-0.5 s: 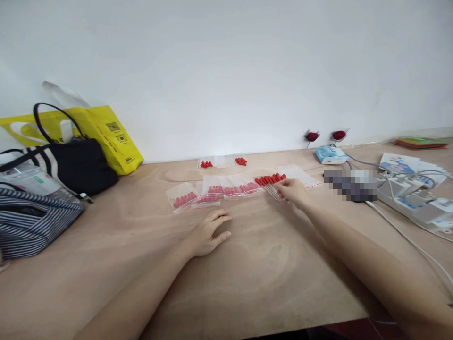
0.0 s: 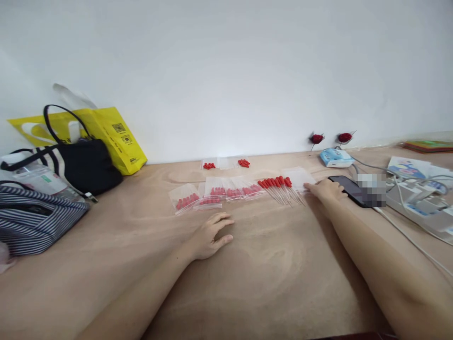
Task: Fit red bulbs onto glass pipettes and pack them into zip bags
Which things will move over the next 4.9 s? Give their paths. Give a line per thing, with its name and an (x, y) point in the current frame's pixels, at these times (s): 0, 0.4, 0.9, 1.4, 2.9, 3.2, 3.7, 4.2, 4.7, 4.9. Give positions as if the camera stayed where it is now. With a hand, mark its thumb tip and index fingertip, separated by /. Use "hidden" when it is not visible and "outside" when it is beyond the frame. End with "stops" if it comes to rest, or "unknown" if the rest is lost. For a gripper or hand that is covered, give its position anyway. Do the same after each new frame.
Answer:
clear zip bag: (300, 178) (294, 173) (251, 240) (254, 237) (254, 232) (254, 233) (256, 235) (256, 234) stops
glass pipette with red bulb: (294, 190) (294, 190) (293, 189) (293, 189) (262, 228) (254, 234) stops
glass pipette with red bulb: hidden hidden hidden hidden (296, 190) (296, 190) (296, 190) (295, 189) (285, 206) (269, 217)
left hand: (231, 237)/(235, 224) (229, 232)/(233, 215) (234, 244)/(243, 233) (238, 256)/(247, 239) (236, 250)/(247, 232) (236, 250)/(247, 233) (233, 245)/(245, 237) (234, 247)/(245, 237) (235, 248)/(245, 233) (235, 247)/(244, 226)
right hand: (305, 186)/(317, 187) (302, 176)/(304, 178) (273, 191)/(275, 189) (286, 183)/(288, 187) (270, 226)/(273, 223) (266, 229)/(264, 231) (294, 189)/(299, 185) (292, 187)/(298, 174) (283, 202)/(285, 195) (277, 212)/(274, 208)

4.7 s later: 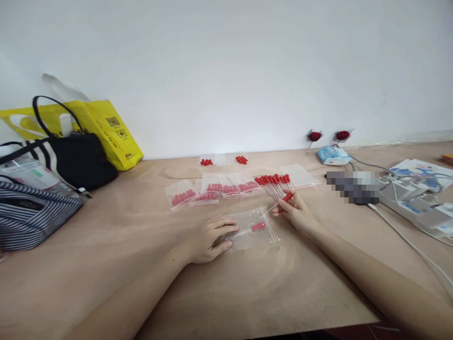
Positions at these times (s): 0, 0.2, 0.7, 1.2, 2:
glass pipette with red bulb: (280, 203) (264, 213) (249, 231) stops
glass pipette with red bulb: (290, 186) (290, 186) (290, 186) (290, 187) (281, 203)
right hand: (279, 199)/(281, 192) (272, 209)/(270, 205) (262, 227)/(262, 233) (291, 185)/(291, 182) (277, 200)/(286, 190)

